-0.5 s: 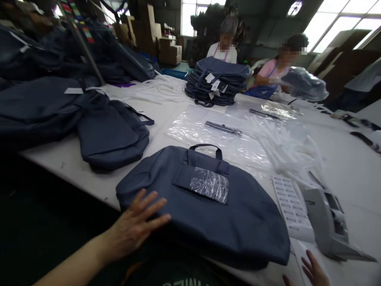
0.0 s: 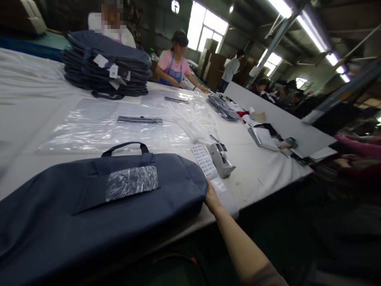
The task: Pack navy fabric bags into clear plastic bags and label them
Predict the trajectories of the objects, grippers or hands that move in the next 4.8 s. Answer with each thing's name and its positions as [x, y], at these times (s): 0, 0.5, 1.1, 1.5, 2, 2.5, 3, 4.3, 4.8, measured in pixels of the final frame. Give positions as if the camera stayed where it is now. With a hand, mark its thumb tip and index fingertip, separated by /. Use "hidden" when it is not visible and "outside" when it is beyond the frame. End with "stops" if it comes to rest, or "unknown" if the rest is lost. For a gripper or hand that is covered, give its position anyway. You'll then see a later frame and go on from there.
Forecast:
navy fabric bag: [104, 208] [122, 194] [141, 188] [138, 182] [135, 184] [135, 182] [134, 182] [111, 209] [133, 206]
right hand: [196, 187]/[196, 179] [196, 194]/[197, 189] [194, 190]/[188, 193] [185, 187]/[180, 190] [200, 191]/[201, 190] [186, 197]/[187, 186] [191, 197]/[191, 190] [201, 194]/[202, 200] unknown

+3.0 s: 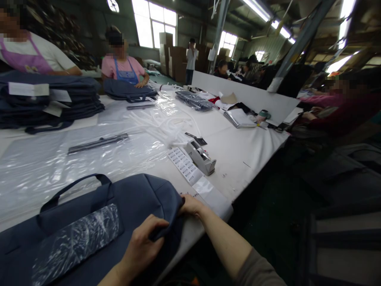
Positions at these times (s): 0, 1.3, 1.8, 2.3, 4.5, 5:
navy fabric bag: [83, 237] [64, 282] [95, 264] [83, 279] [98, 236] [57, 247]
left hand: [160, 231]/[168, 226] outside/[136, 269] outside outside unknown
right hand: [175, 215]/[174, 205] [185, 207]/[190, 212] unknown

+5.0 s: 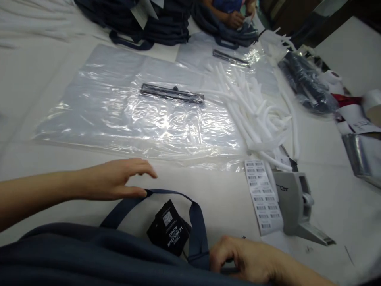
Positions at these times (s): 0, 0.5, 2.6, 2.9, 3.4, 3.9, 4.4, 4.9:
navy fabric bag: [113, 262] [154, 257] [132, 262] [129, 263] outside outside outside outside
right hand: outside [194, 244]/[189, 215] [203, 207]/[201, 205] [203, 201]/[203, 199] [197, 227]/[182, 223] unknown

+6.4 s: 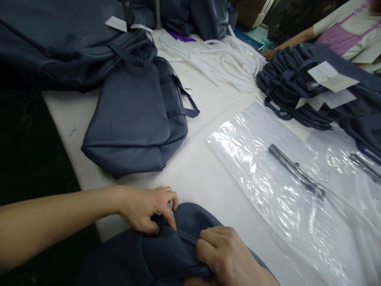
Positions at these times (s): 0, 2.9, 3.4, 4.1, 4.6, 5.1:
navy fabric bag: [170, 258] outside outside outside outside outside
right hand: outside/[203, 269] outside unknown

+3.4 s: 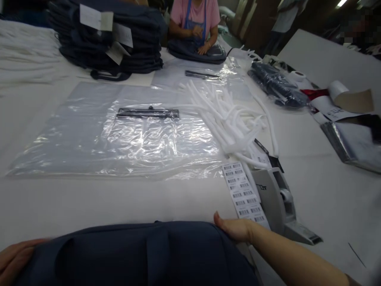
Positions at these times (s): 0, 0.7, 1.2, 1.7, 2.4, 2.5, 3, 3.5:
navy fabric bag: [132, 274] outside outside outside outside [119, 276] [126, 225] hidden

